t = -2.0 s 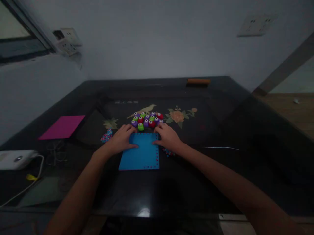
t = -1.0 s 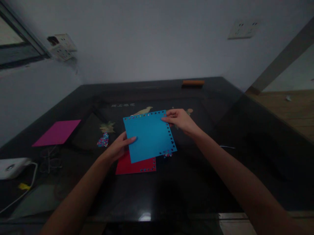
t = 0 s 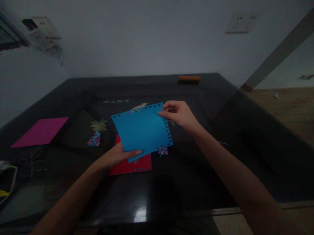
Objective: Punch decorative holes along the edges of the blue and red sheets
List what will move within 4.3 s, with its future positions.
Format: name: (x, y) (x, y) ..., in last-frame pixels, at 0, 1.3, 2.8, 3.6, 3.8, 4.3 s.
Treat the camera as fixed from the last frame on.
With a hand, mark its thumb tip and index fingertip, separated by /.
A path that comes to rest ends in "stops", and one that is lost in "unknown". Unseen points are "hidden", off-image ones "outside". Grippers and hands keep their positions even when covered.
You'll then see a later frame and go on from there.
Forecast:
blue paper sheet: (143, 132) (141, 127) (98, 109) (106, 110) (108, 111) (135, 118)
purple craft punch: hidden hidden hidden (148, 114) (153, 116) (169, 141)
left hand: (142, 151)/(144, 145) (144, 149)/(138, 157) (123, 126)/(120, 124) (125, 127)/(126, 131) (127, 128)/(128, 134) (148, 137)/(148, 144)
right hand: (157, 114)/(162, 113) (159, 108)/(161, 110) (149, 119)/(147, 115) (148, 115)/(149, 113) (155, 117)/(155, 115) (166, 146)/(166, 136)

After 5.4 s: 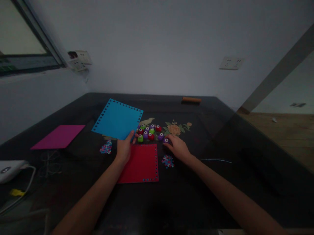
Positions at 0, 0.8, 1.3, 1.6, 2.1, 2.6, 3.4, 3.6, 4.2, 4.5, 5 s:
blue paper sheet: (118, 120) (114, 119) (118, 119) (124, 120) (150, 135) (149, 137) (152, 140) (155, 142) stops
green craft punch: (140, 139) (140, 139) (149, 139) (155, 139) (174, 153) (174, 150) (174, 152) stops
left hand: (136, 130)/(132, 130) (133, 129)/(131, 130) (136, 131)/(134, 132) (142, 133)/(141, 134) (162, 150)/(161, 159) (160, 154)/(159, 161) (163, 158)/(161, 166) (164, 159)/(163, 167) (165, 160)/(163, 168) stops
right hand: (165, 143)/(165, 140) (141, 138)/(144, 134) (137, 137)/(139, 134) (152, 142)/(153, 138) (169, 158)/(168, 149) (173, 154)/(170, 149) (171, 157)/(171, 153) (171, 157)/(172, 155) (172, 157)/(172, 152) stops

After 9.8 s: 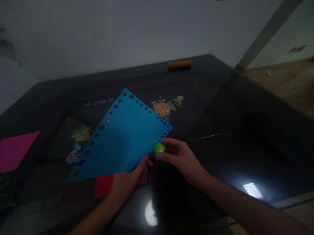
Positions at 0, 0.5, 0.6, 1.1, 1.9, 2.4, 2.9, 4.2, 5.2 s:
blue paper sheet: (123, 136) (112, 129) (112, 128) (114, 127) (115, 128) (116, 128) (116, 128) (124, 128) (123, 126)
green craft punch: (159, 148) (165, 141) (166, 141) (161, 150) (162, 149) (162, 148) (161, 148) (201, 98) (193, 106)
left hand: (146, 156)/(146, 167) (140, 149)/(142, 160) (139, 149)/(141, 160) (140, 148)/(142, 159) (140, 148)/(142, 159) (140, 148)/(143, 159) (141, 149)/(142, 160) (141, 149)/(142, 156) (140, 149)/(135, 153)
right hand: (155, 157)/(157, 147) (168, 131)/(156, 141) (169, 131)/(157, 141) (159, 146)/(157, 154) (159, 146)/(158, 153) (159, 146)/(158, 151) (159, 146)/(157, 151) (196, 102)/(197, 97) (194, 109)/(193, 103)

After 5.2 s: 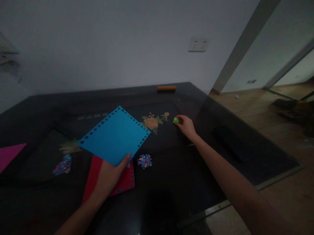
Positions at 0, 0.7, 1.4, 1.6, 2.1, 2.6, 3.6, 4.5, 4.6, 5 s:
blue paper sheet: (116, 135) (109, 133) (148, 149) (149, 150) (153, 151) (156, 147) (183, 147) stops
left hand: (130, 154)/(125, 159) (123, 150)/(119, 158) (143, 168)/(138, 176) (144, 168)/(137, 178) (143, 163)/(138, 178) (136, 158)/(134, 171) (173, 182)/(180, 171) stops
right hand: (177, 123)/(175, 118) (178, 124)/(179, 117) (168, 144)/(167, 141) (167, 147)/(167, 142) (169, 147)/(169, 138) (171, 145)/(172, 137) (194, 144)/(192, 137) stops

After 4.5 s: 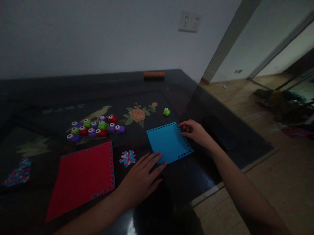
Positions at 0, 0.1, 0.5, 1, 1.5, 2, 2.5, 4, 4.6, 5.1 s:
left hand: (158, 177)/(167, 165) (158, 177)/(167, 165) (159, 177)/(167, 164) (159, 177)/(168, 164) (158, 177)/(167, 164) (158, 177)/(166, 164) (160, 178)/(169, 166) (78, 166)/(80, 148) (78, 167)/(79, 149) (75, 166)/(74, 152)
right hand: (181, 134)/(178, 127) (180, 134)/(178, 127) (181, 133)/(178, 127) (181, 133)/(179, 127) (181, 130)/(180, 126) (181, 132)/(180, 126) (181, 130)/(180, 126) (102, 159)/(103, 141) stops

